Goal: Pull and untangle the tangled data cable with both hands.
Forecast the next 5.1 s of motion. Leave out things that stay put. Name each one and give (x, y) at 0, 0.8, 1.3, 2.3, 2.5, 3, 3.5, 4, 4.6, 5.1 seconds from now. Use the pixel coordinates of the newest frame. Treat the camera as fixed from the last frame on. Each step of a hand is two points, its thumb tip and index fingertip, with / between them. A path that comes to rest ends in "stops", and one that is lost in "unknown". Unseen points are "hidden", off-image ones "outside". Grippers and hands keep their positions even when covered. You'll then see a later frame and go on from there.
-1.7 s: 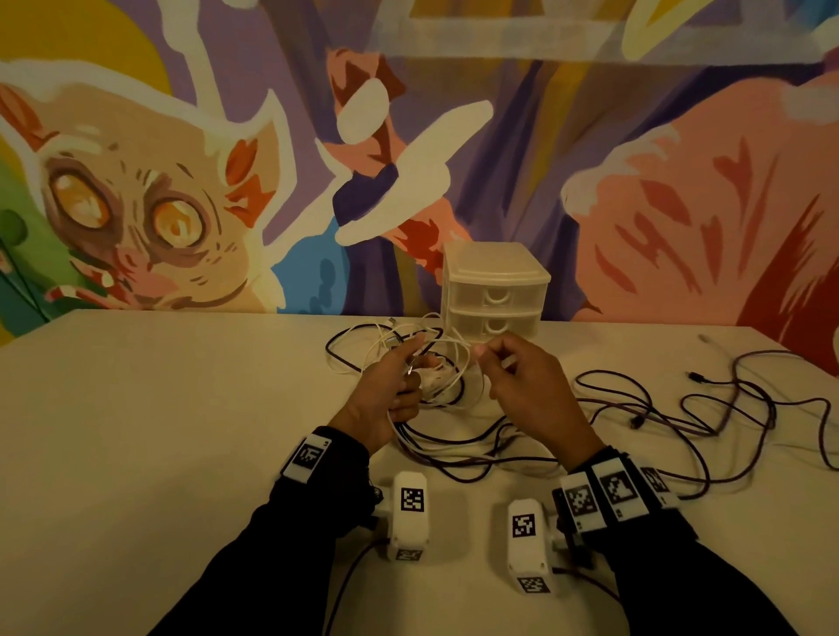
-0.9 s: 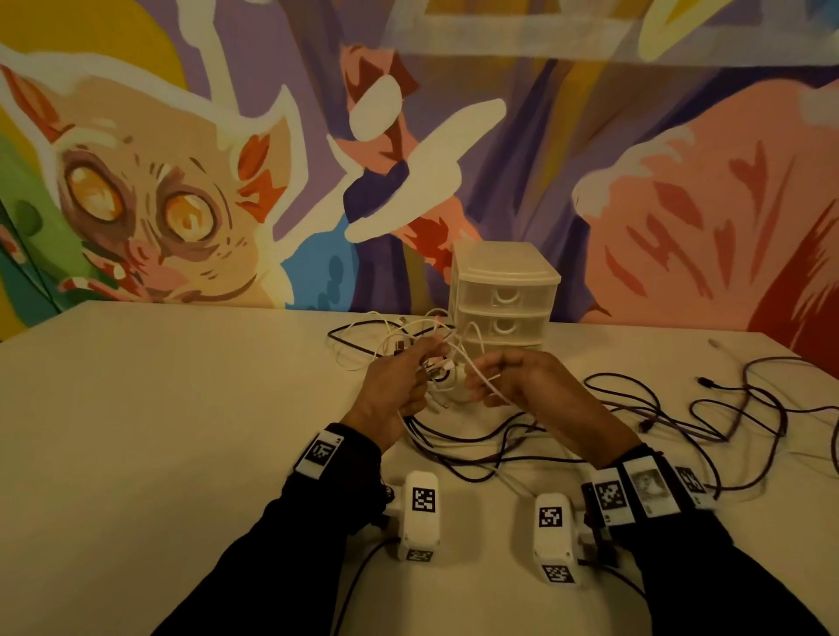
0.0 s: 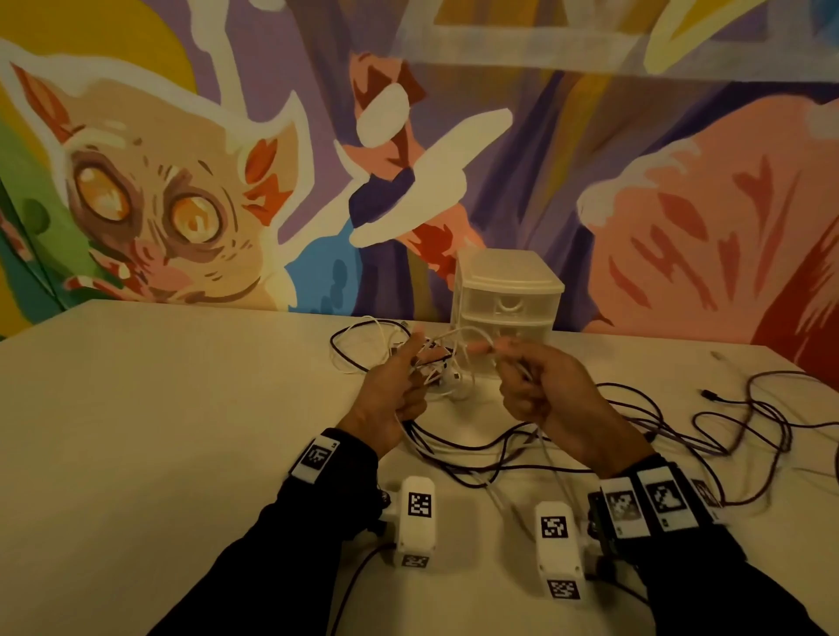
tangled bunch of black and white data cables: (461, 409) (460, 418) (457, 418) (462, 417) (473, 411) (484, 414) (485, 421) (471, 417) (485, 417) (483, 415)
left hand: (417, 331)/(443, 353) (437, 344)/(443, 361) (422, 343)/(431, 351) (443, 361)/(419, 380) (434, 362)/(413, 378) (484, 353)/(476, 354) (482, 375)/(480, 376) (441, 333)/(443, 353) (490, 366)/(463, 359) (443, 329)/(439, 327)
right hand: (503, 344)/(471, 353) (509, 316)/(488, 344) (492, 386)/(498, 422) (516, 318)/(492, 327) (583, 302)/(554, 306) (531, 322)/(510, 335) (532, 328)/(509, 333) (483, 382)/(478, 359) (541, 326)/(530, 347) (584, 338)/(584, 368)

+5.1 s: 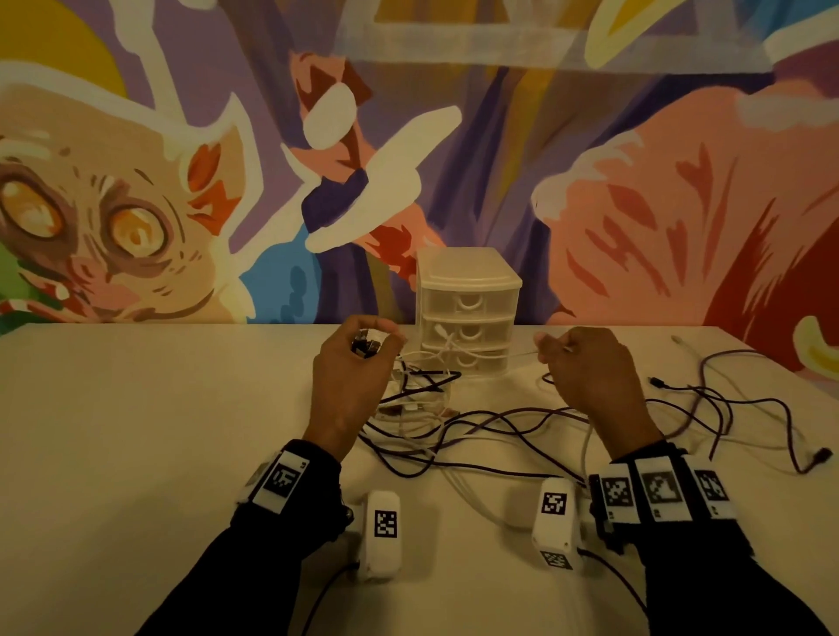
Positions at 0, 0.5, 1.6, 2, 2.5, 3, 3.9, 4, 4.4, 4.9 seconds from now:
tangled bunch of black and white data cables: (446, 417) (450, 418) (433, 366) (506, 308) (541, 407) (429, 437) (419, 430) (418, 428) (416, 397) (427, 408)
left hand: (400, 332)/(395, 330) (433, 351)/(418, 343) (388, 155)/(371, 252) (428, 154)/(376, 239) (504, 283)/(477, 334) (377, 359)/(384, 395) (402, 385)/(418, 406) (400, 384)/(419, 400) (384, 351)/(396, 364) (351, 348)/(332, 342)
right hand: (542, 331)/(544, 362) (584, 291)/(577, 318) (474, 370)/(486, 352) (660, 294)/(683, 297) (732, 411)/(734, 413) (472, 448)/(480, 455) (443, 403)/(433, 377) (439, 376)/(432, 350) (513, 215)/(523, 209) (498, 337)/(496, 328)

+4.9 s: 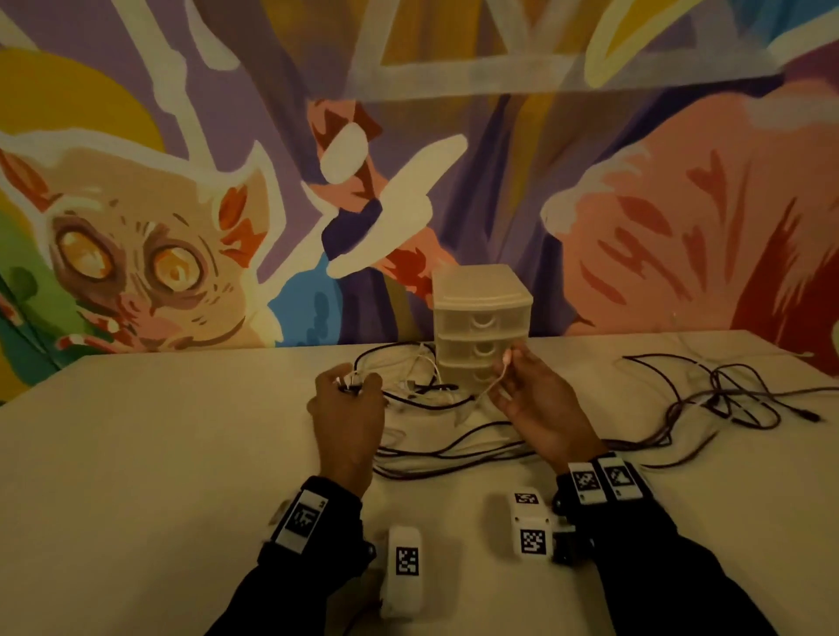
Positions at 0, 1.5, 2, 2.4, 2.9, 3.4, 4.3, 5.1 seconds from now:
tangled bunch of black and white data cables: (446, 426) (452, 435) (458, 437) (448, 433) (453, 449) (448, 434) (440, 441) (460, 445)
left hand: (371, 371)/(353, 365) (368, 347)/(399, 370) (440, 371)/(458, 405) (401, 365)/(416, 390) (427, 363)/(461, 409) (390, 384)/(412, 390) (419, 350)/(427, 396) (445, 387)/(450, 418)
right hand: (512, 354)/(509, 346) (490, 357)/(502, 373) (502, 343)/(492, 329) (478, 374)/(479, 381) (454, 364)/(458, 386) (562, 320)/(538, 317) (459, 432)/(419, 420) (492, 360)/(469, 361)

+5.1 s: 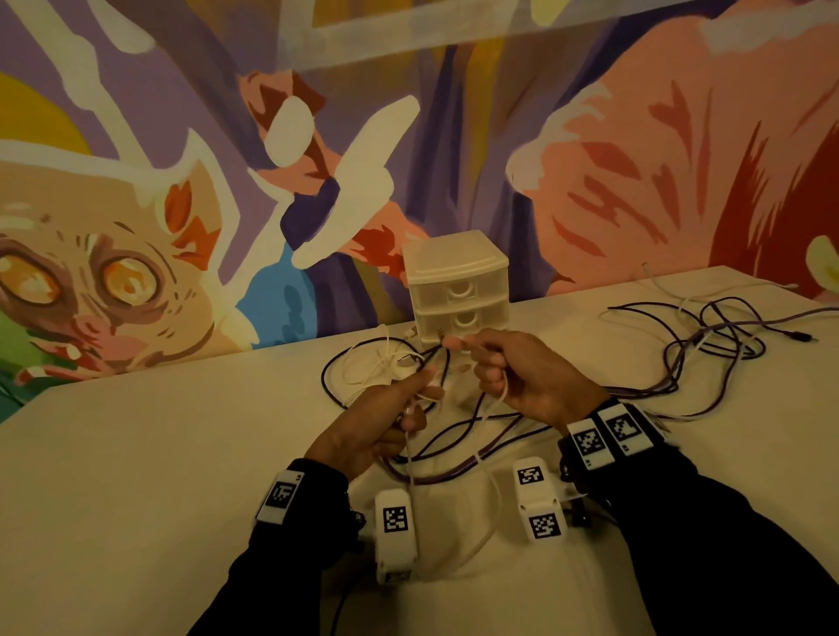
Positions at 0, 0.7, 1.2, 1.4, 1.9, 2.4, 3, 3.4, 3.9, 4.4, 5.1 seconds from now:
tangled bunch of black and white data cables: (452, 420) (422, 418) (442, 427) (444, 422) (443, 408) (444, 419) (448, 409) (470, 411) (458, 418) (399, 420) (440, 356)
left hand: (428, 363)/(438, 395) (388, 340)/(403, 374) (465, 393)/(466, 429) (417, 343)/(440, 403) (361, 344)/(366, 351) (406, 349)/(421, 372) (321, 358)/(354, 368) (356, 334)/(381, 359) (369, 333)/(359, 364) (361, 321)/(358, 366) (315, 315)/(333, 354)
right hand: (474, 328)/(451, 333) (443, 408)/(425, 417) (431, 381)/(425, 396) (448, 359)/(440, 366) (526, 304)/(513, 307) (472, 358)/(464, 375) (537, 294)/(530, 302) (657, 295)/(656, 281) (510, 305)/(510, 299) (387, 452)/(410, 455) (562, 320)/(597, 333)

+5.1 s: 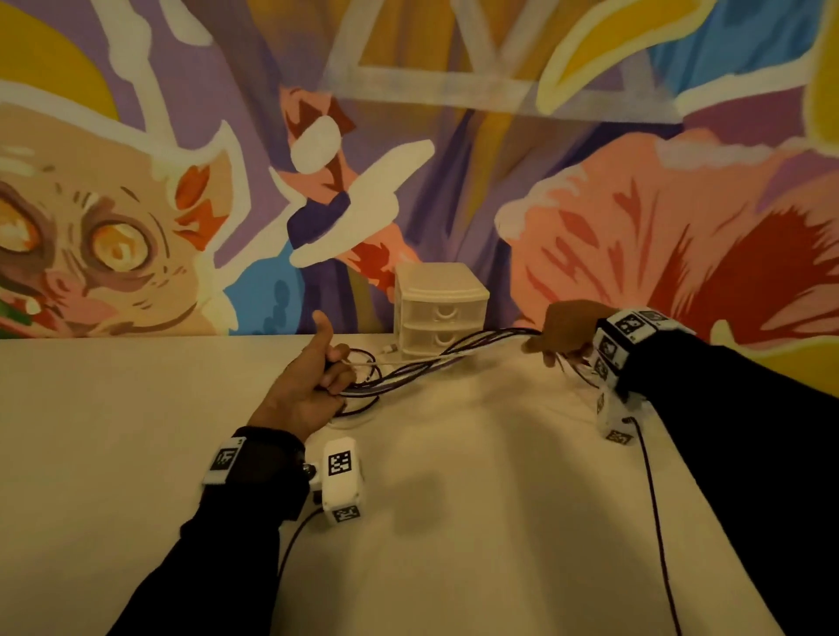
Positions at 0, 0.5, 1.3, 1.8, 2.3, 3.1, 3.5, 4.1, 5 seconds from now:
tangled bunch of black and white data cables: (426, 365) (442, 409) (410, 389) (443, 364) (375, 411) (369, 415) (379, 412) (424, 411) (419, 418)
left hand: (325, 311)/(337, 347) (370, 357)/(364, 366) (340, 355)/(378, 368) (328, 338)/(359, 346) (344, 333)/(357, 361) (310, 353)/(336, 366) (317, 356)/(342, 370) (321, 346)/(335, 364) (385, 329)/(397, 361)
right hand: (528, 351)/(554, 366) (574, 390)/(562, 367) (402, 387)/(419, 405) (432, 350)/(445, 372) (378, 420)/(380, 442) (373, 364)/(369, 349) (359, 303)/(360, 306) (524, 252)/(514, 242) (423, 377)/(419, 366)

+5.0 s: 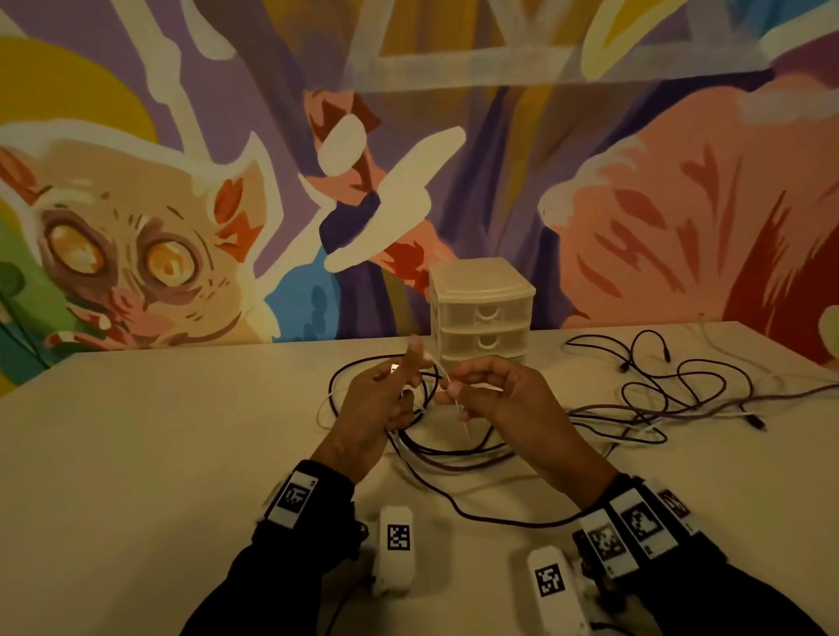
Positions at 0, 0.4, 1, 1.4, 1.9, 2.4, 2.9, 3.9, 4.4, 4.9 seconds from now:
tangled bunch of black and white data cables: (452, 433) (450, 441) (451, 397) (432, 414) (427, 410) (454, 412) (486, 425) (491, 428) (476, 434) (492, 433)
left hand: (410, 336)/(428, 369) (393, 338)/(399, 357) (358, 325)/(369, 341) (354, 326)/(366, 347) (332, 322)/(352, 334) (358, 339)/(375, 347) (481, 367)/(477, 374) (420, 358)/(435, 380) (454, 360)/(461, 378) (455, 375)/(451, 397)
right hand: (455, 387)/(451, 375) (509, 505)/(518, 513) (552, 320)/(538, 317) (479, 382)/(454, 372) (469, 319)/(483, 324) (541, 308)/(541, 297) (501, 352)/(506, 338) (566, 342)/(561, 308) (511, 341)/(495, 382) (588, 330)/(561, 328)

